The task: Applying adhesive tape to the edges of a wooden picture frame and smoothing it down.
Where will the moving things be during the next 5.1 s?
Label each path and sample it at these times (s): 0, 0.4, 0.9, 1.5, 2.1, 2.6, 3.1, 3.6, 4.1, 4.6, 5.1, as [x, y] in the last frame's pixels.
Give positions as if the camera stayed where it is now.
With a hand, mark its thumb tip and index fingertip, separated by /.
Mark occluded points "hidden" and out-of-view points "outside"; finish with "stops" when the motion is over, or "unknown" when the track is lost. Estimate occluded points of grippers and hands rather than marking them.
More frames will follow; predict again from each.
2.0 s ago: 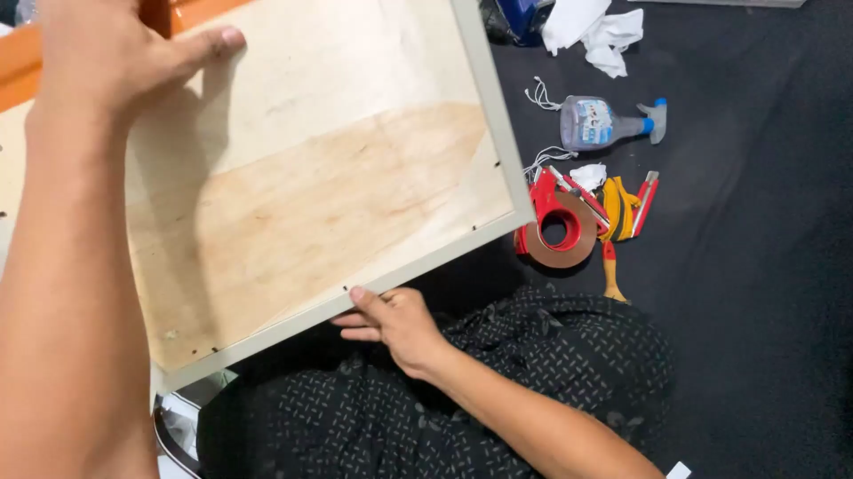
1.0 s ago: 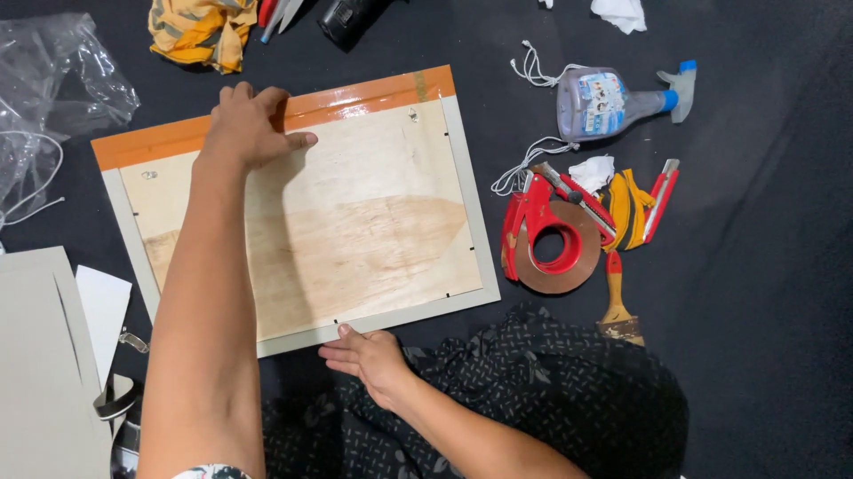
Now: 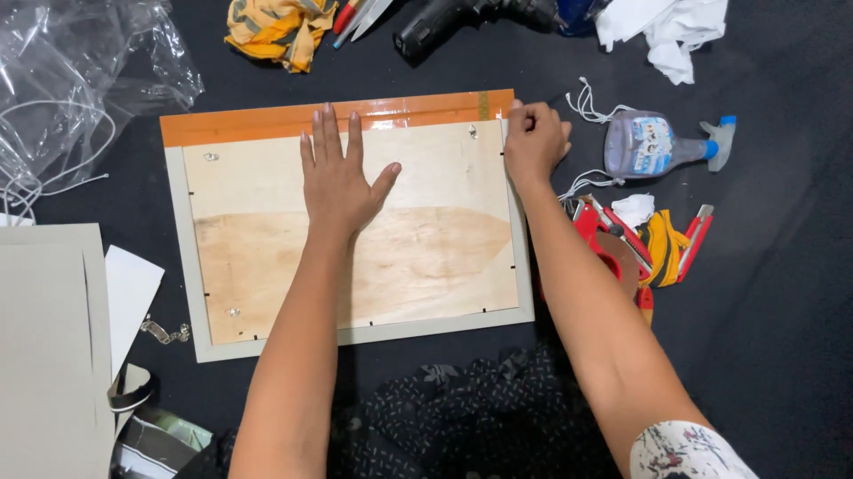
red tape dispenser with brown tape: [610, 259] [610, 259] hidden hidden hidden [584, 293] [610, 280] [718, 477] outside outside [396, 406]
left hand: [399, 160]/[355, 114] [397, 164]/[351, 117] [338, 152]/[292, 118] [226, 149]/[169, 126] [358, 166]/[331, 128] [430, 331]/[380, 262] outside/[519, 421] [537, 431]/[499, 417] [525, 418]/[491, 390] [368, 436]/[382, 416] [295, 408]/[325, 394]
right hand: [515, 103]/[521, 120] [513, 104]/[523, 115] [482, 124]/[495, 102] [494, 122]/[503, 100] [393, 163]/[404, 121] [552, 289]/[597, 292] [603, 277]/[619, 264] [780, 450]/[759, 396] outside/[524, 478] outside/[487, 444] [454, 403]/[436, 357]

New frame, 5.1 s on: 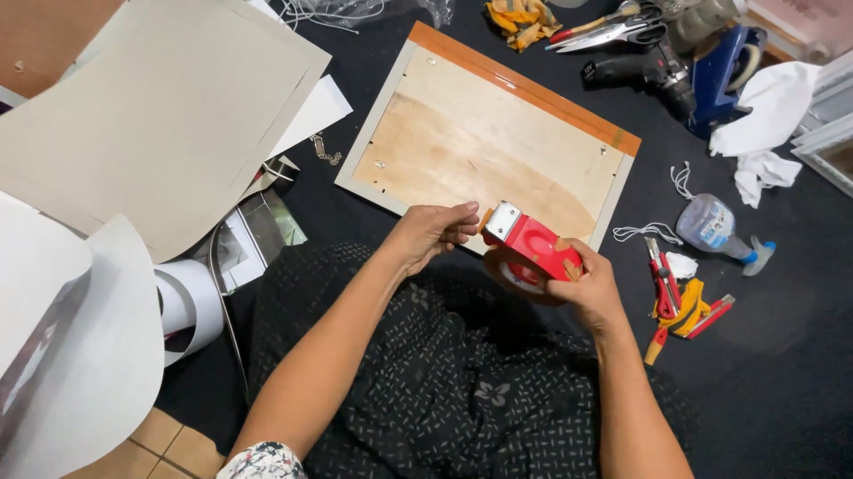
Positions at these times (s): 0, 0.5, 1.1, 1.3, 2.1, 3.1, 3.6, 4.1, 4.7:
red tape dispenser with brown tape: [530, 253] [517, 243] [512, 240] [507, 246] [483, 229] [443, 216] [440, 212] stops
left hand: [474, 206]/[475, 221] [473, 206]/[470, 214] [466, 209]/[462, 213] [459, 211]/[457, 216] [346, 170]/[345, 172] [326, 170]/[315, 142] [333, 171]/[319, 149] stops
right hand: [543, 289]/[551, 251] [527, 281]/[536, 245] [513, 276]/[532, 214] [515, 285]/[523, 238] [491, 266]/[492, 211] [453, 244]/[457, 195] [449, 229]/[450, 197] stops

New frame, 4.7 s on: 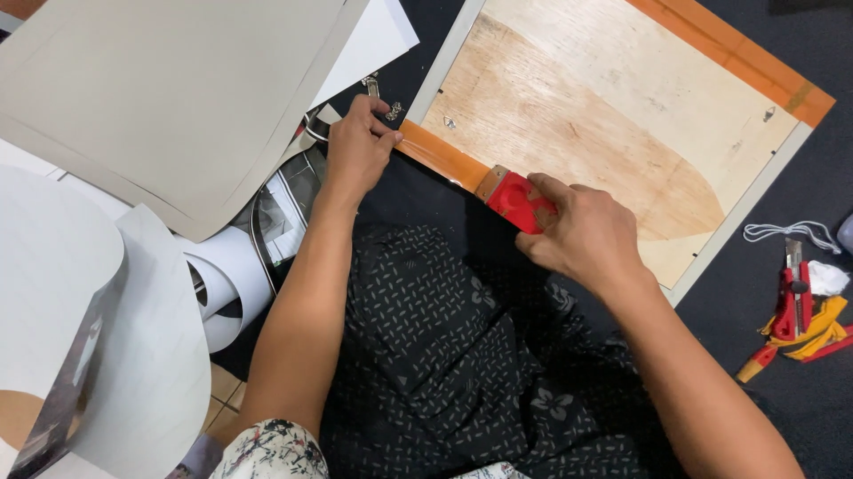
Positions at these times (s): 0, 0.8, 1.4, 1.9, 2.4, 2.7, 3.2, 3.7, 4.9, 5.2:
left hand: [396, 136]/[385, 113] [398, 140]/[385, 117] [399, 143]/[387, 121] [400, 144]/[387, 123] [398, 143]/[386, 121] [396, 142]/[385, 121] [398, 142]/[385, 120] [398, 141]/[384, 119] [428, 199]/[418, 114] [435, 199]/[409, 113]
right hand: [526, 230]/[535, 185] [525, 236]/[535, 187] [522, 241]/[534, 190] [527, 235]/[534, 190] [528, 232]/[532, 190] [526, 235]/[531, 190] [527, 229]/[529, 187] [523, 231]/[530, 186] [528, 211]/[529, 177] [525, 216]/[532, 178]

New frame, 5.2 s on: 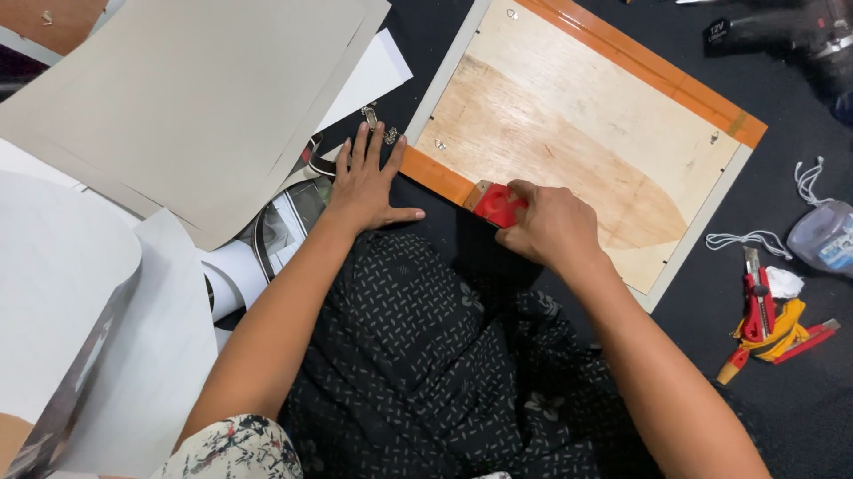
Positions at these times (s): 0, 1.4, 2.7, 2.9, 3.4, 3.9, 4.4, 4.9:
red tape dispenser with brown tape: [500, 205] [501, 204] [501, 198] [503, 202] [552, 219] [528, 216] [688, 323] [704, 338]
left hand: [424, 216]/[399, 136] [437, 232]/[410, 137] [470, 253]/[451, 162] [486, 259]/[472, 169] [467, 260]/[480, 170] [476, 267]/[475, 169] [473, 262]/[472, 168] [473, 259]/[473, 167]
right hand: [508, 229]/[515, 194] [512, 221]/[514, 190] [507, 224]/[515, 189] [500, 232]/[523, 181] [499, 217]/[519, 182] [522, 225]/[518, 203] [698, 359]/[678, 299] [713, 371]/[695, 320]

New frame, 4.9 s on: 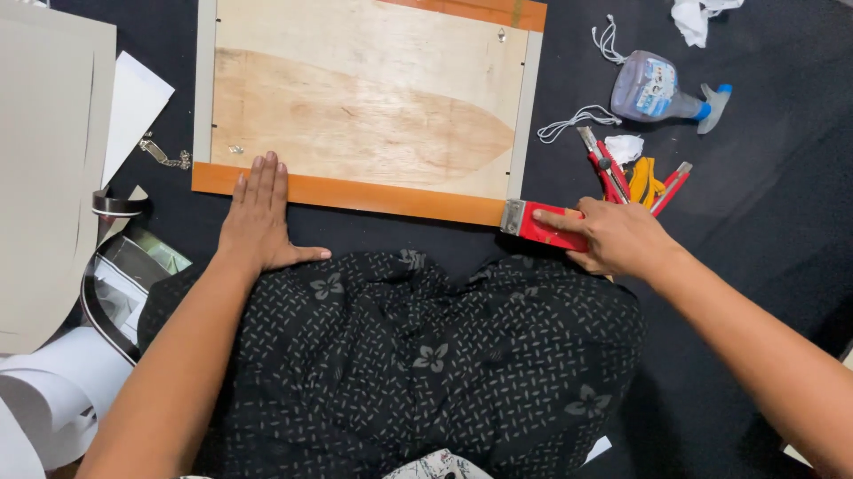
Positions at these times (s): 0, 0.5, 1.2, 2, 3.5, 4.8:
red tape dispenser with brown tape: [553, 226] [550, 221] [546, 220] [546, 219] [541, 213] [582, 220]
left hand: [327, 252]/[282, 165] [328, 252]/[283, 164] [326, 250]/[283, 162] [329, 252]/[284, 165] [532, 264]/[494, 190] [525, 265]/[499, 191]
right hand: [572, 251]/[540, 213] [566, 248]/[533, 210] [562, 244]/[530, 206] [560, 243]/[528, 206] [552, 248]/[548, 213] [600, 245]/[565, 200]

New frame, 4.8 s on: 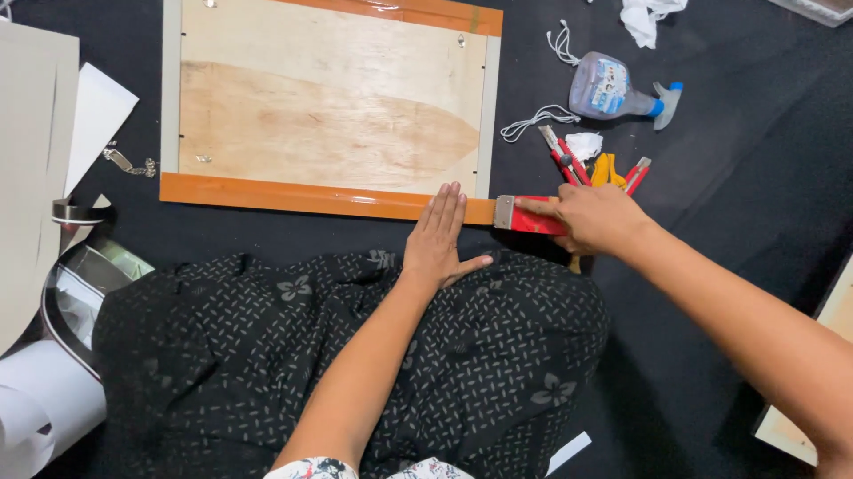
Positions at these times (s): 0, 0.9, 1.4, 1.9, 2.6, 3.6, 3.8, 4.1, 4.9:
red utility knife with black knob: [564, 157] [564, 157] [564, 157] [558, 149] [601, 138] [511, 179] [508, 183] [506, 196] [492, 209]
left hand: [492, 264]/[462, 195] [491, 256]/[487, 206] [490, 255]/[489, 204] [488, 254]/[489, 205] [490, 256]/[492, 205] [490, 257]/[508, 213] stops
right hand: [559, 237]/[523, 197] [543, 234]/[512, 199] [530, 240]/[516, 192] [554, 163]/[573, 154] [571, 160]/[594, 151] [506, 189]/[514, 183] [505, 187]/[515, 192] [511, 207]/[519, 196] [491, 220]/[504, 217]

